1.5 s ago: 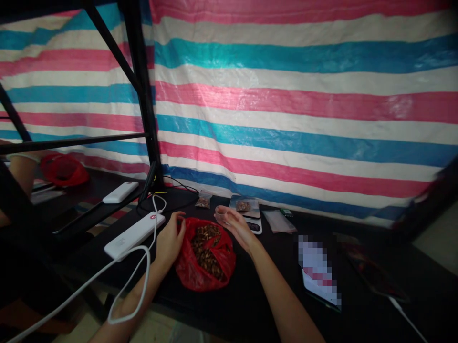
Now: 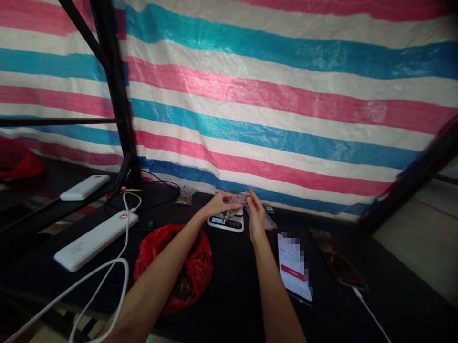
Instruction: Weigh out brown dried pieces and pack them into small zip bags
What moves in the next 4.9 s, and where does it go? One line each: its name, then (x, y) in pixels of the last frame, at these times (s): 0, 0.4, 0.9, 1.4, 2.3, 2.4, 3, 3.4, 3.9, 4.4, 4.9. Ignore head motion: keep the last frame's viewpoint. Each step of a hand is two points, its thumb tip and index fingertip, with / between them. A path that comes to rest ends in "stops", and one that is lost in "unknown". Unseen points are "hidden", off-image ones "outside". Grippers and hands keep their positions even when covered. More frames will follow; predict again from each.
small clear plastic cup: (245, 198) (243, 198) (242, 198) (242, 199) (253, 200) (257, 202) (270, 200) (290, 215) (292, 219) (294, 223) (294, 223)
small clear zip bag: (231, 208) (230, 208) (230, 209) (231, 210) (224, 195) (225, 195) (225, 197) (224, 194) (223, 196) (224, 198) (227, 209)
left hand: (240, 206)/(242, 199) (240, 206)/(241, 198) (240, 207)/(241, 199) (240, 209)/(240, 200) (229, 196)/(228, 188) (230, 197)/(229, 189) (232, 199)/(230, 191) (230, 198)/(226, 185) (230, 198)/(227, 185) (230, 203)/(231, 187) (233, 204)/(233, 203)
right hand: (248, 198)/(250, 189) (247, 198)/(250, 188) (246, 198)/(248, 189) (245, 198)/(245, 190) (257, 200)/(260, 197) (262, 202)/(266, 197) (273, 199)/(279, 198) (287, 214)/(294, 209) (282, 210)/(291, 197) (230, 199)/(230, 198) (239, 201)/(238, 201)

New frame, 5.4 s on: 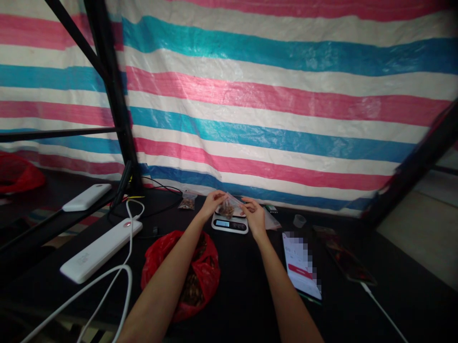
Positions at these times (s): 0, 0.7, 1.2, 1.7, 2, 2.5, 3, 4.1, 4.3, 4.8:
left hand: (230, 196)/(229, 199) (231, 199)/(229, 202) (232, 201)/(230, 204) (232, 200)/(231, 200) (220, 189)/(220, 185) (219, 189)/(221, 189) (220, 189)/(224, 192) (233, 200)/(232, 200) stops
right hand: (240, 204)/(242, 200) (244, 205)/(246, 201) (241, 206)/(243, 201) (240, 206)/(246, 204) (245, 201)/(247, 201) (253, 204)/(254, 204) (253, 206)/(253, 207) (238, 203)/(238, 204) stops

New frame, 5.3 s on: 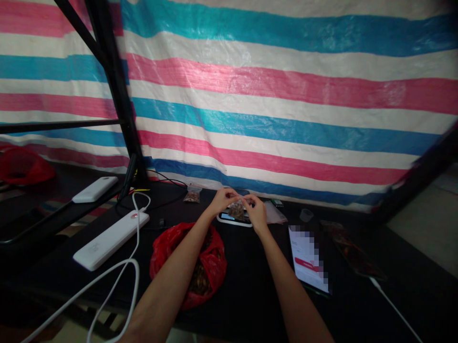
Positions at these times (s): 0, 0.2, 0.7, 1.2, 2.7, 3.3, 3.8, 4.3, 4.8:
small clear zip bag: (237, 208) (237, 208) (237, 207) (238, 206) (230, 186) (210, 182) (201, 187) (192, 192) (192, 192)
small clear zip bag: hidden hidden hidden hidden hidden (261, 208) (261, 210) (259, 200) (251, 195)
left hand: (241, 197)/(240, 198) (242, 197)/(240, 198) (241, 196)/(240, 197) (239, 194)/(238, 196) (229, 182)/(228, 180) (208, 181)/(203, 177) (196, 183)/(187, 175) (253, 196)/(252, 187) (248, 213)/(250, 209)
right hand: (243, 198)/(242, 200) (243, 198)/(243, 200) (244, 198)/(242, 199) (244, 197)/(243, 198) (251, 199)/(249, 196) (267, 213)/(263, 207) (268, 206)/(266, 205) (263, 196)/(264, 196) (257, 196)/(258, 196)

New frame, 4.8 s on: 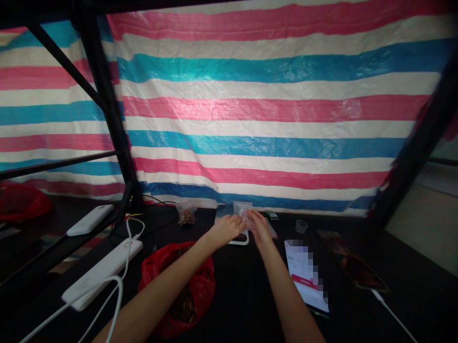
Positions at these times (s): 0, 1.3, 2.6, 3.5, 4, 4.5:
small clear zip bag: (243, 212) (215, 213) (215, 215) (216, 216) (218, 216) (222, 223)
left hand: (241, 230)/(243, 226) (221, 229)/(219, 225) (218, 227)/(216, 229) (218, 226)/(215, 229) (217, 225)/(216, 225) (216, 226)/(223, 220)
right hand: (247, 212)/(250, 211) (225, 223)/(224, 215) (220, 224)/(221, 219) (222, 223)/(220, 227) (219, 225)/(217, 224) (226, 223)/(224, 224)

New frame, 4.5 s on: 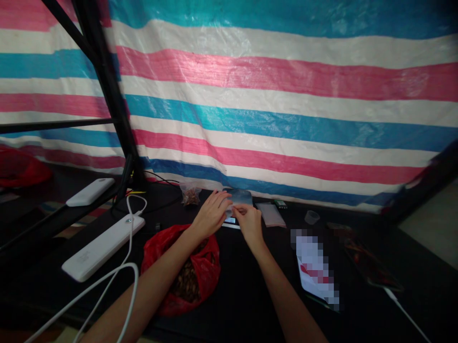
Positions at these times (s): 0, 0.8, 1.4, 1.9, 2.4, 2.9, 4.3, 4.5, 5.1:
small clear plastic cup: (311, 217) (311, 217) (311, 217) (311, 200) (313, 216) (313, 209) (185, 243) (181, 244) (176, 247)
small clear zip bag: (230, 208) (229, 207) (228, 209) (247, 201) (239, 201) stops
red plastic bag of brown dried pieces: (181, 270) (181, 270) (181, 270) (181, 270) (181, 270) (181, 270) (174, 267) (166, 263) (172, 255)
left hand: (223, 210)/(232, 205) (233, 220)/(233, 201) (234, 219)/(232, 203) (257, 206)/(253, 194) (230, 195)/(226, 175) (170, 237)/(173, 221) (155, 271)/(155, 268) (146, 256)/(146, 255) (149, 245)/(152, 242)
right hand: (234, 207)/(232, 209) (235, 204)/(232, 203) (229, 208)/(228, 208) (303, 196)/(300, 191) (313, 216)/(315, 213) (306, 206)/(311, 203) (190, 251)/(182, 244) (188, 251)/(177, 243) (189, 247)/(178, 237)

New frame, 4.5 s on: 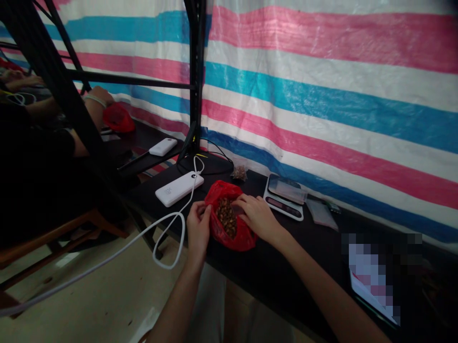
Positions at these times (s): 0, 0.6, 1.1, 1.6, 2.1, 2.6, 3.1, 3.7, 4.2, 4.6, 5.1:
small clear plastic cup: (238, 207) (232, 208) (290, 183) (332, 189) (330, 186) (326, 184) (332, 183) (299, 186) (243, 202) (238, 203) (259, 189)
small clear zip bag: (288, 189) (288, 189) (288, 189) (295, 191) (303, 182) (302, 185) (303, 182) (292, 184) stops
red plastic bag of brown dried pieces: (230, 216) (234, 212) (249, 215) (249, 215) (249, 215) (249, 215) (249, 215) (249, 215) (238, 217) (235, 213) (234, 213)
left hand: (212, 206)/(210, 205) (212, 199)/(213, 198) (259, 173)/(260, 164) (302, 203)/(309, 192) (312, 190)/(312, 179) (313, 193)/(314, 183) (312, 189)/(310, 181) (258, 175)/(255, 162) (224, 207)/(225, 203) (216, 204)/(217, 198) (221, 201)/(204, 187)
right hand: (240, 215)/(232, 205) (240, 212)/(233, 201) (285, 189)/(285, 180) (324, 191)/(327, 185) (321, 188)/(324, 181) (318, 187)/(327, 179) (327, 187)/(333, 178) (294, 189)/(295, 179) (249, 207)/(238, 196) (240, 209)/(231, 198) (259, 198)/(258, 185)

